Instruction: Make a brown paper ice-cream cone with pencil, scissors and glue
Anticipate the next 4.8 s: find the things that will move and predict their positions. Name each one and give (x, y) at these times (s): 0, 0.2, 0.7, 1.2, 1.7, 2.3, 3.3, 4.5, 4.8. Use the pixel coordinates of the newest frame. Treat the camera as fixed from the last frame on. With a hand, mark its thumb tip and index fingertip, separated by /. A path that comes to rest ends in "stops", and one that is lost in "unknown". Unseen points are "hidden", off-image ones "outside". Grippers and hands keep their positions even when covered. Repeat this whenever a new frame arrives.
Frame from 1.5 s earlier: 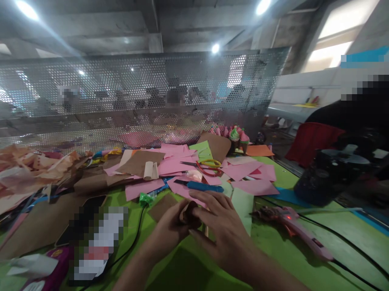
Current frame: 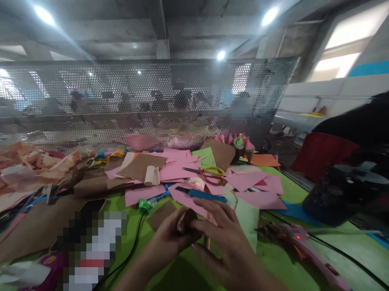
brown paper cone: (187, 221) (189, 221) (180, 235) (189, 245) stops
beige tissue paper: (152, 175) (152, 175) (152, 175) (154, 173) (196, 195) (208, 210) stops
left hand: (204, 234)/(197, 225) (201, 235)/(195, 221) (194, 235)/(187, 222) (159, 165)/(155, 162) (196, 201)/(194, 188) (198, 201)/(195, 192) (198, 192)/(197, 186) (202, 197)/(197, 189) (206, 200)/(197, 190)
right hand: (199, 240)/(188, 226) (199, 235)/(190, 222) (206, 224)/(198, 213) (213, 219)/(204, 209) (212, 207)/(208, 190) (223, 201)/(223, 194) (229, 198)/(230, 192) (233, 192)/(230, 187) (231, 193)/(230, 187)

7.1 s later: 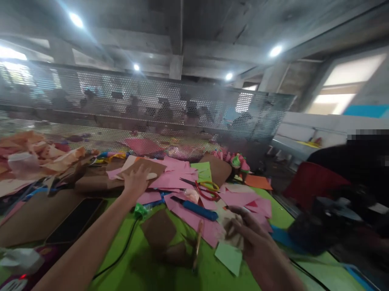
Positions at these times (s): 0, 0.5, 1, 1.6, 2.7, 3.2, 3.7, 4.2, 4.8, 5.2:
brown paper cone: (176, 253) (176, 253) (176, 253) (176, 253) hidden (172, 242) (186, 232) (190, 236) (188, 243) (188, 237)
small beige tissue piece: (233, 230) (203, 220) (186, 211) (190, 227) (193, 233) (208, 220) (215, 241) (203, 259) (198, 242) (188, 238)
left hand: (149, 180)/(152, 168) (202, 230)/(201, 214) (178, 214)/(182, 213) (181, 224)/(179, 221) (184, 231)/(183, 216) (165, 253)/(176, 240) (188, 246)/(188, 228) (193, 255)/(196, 237) (197, 258)/(196, 244) (196, 252)/(193, 243)
right hand: (234, 219)/(231, 208) (207, 214)/(206, 205) (194, 213)/(193, 210) (200, 219)/(202, 219) (196, 230)/(193, 222) (207, 218)/(208, 213) (214, 237)/(206, 230) (198, 259)/(191, 243) (198, 238)/(197, 238) (197, 242)/(192, 238)

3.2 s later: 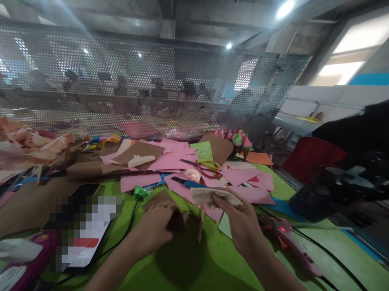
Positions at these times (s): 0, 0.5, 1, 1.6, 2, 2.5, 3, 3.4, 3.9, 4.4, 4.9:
brown paper cone: (177, 221) (192, 211) (195, 215) (194, 221) (193, 215) (191, 214) stops
small beige tissue piece: (214, 197) (224, 219) (212, 237) (205, 220) (194, 217) (190, 216) (188, 211) (187, 214) hidden hidden hidden
left hand: (170, 231)/(181, 218) (194, 224)/(192, 206) (200, 232)/(202, 215) (203, 234)/(202, 221) (203, 230)/(199, 220) (199, 227)/(197, 205) (197, 223)/(197, 204) (199, 222)/(196, 199) (199, 223)/(198, 210) (198, 221)/(193, 198) (196, 221)/(195, 201)
right hand: (213, 196)/(213, 191) (222, 214)/(214, 208) (206, 237)/(198, 223) (204, 216)/(204, 216) (203, 220)/(199, 217) (197, 227)/(191, 211) (202, 225)/(194, 212) (191, 233)/(188, 217) (195, 232)/(186, 215) (200, 222)/(190, 207) (189, 235)/(188, 214)

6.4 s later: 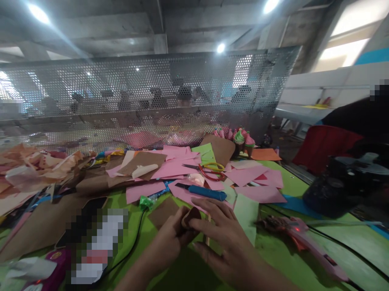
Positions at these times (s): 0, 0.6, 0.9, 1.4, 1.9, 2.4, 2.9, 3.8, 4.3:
left hand: (201, 228)/(200, 214) (201, 229)/(199, 211) (197, 226)/(194, 216) (201, 228)/(199, 214) (203, 229)/(200, 213) (201, 227)/(197, 210) (200, 226)/(195, 203) (193, 222)/(196, 209) (206, 234)/(197, 224)
right hand: (200, 239)/(185, 225) (203, 234)/(189, 214) (203, 235)/(191, 219) (200, 241)/(185, 224) (200, 241)/(185, 223) (201, 238)/(188, 216) (202, 235)/(190, 215) (204, 222)/(199, 204) (197, 232)/(199, 226)

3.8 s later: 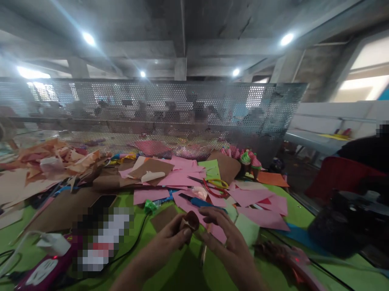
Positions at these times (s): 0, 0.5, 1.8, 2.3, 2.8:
brown paper cone: (191, 221) (194, 230) (201, 245) (200, 242) (193, 231)
left hand: (192, 228)/(196, 219) (203, 241)/(195, 232) (201, 251)/(206, 248) (198, 252)/(196, 239) (193, 239)/(196, 222)
right hand: (203, 230)/(200, 213) (195, 239)/(197, 233) (208, 225)/(206, 224) (204, 230)/(204, 229) (200, 241)/(192, 236)

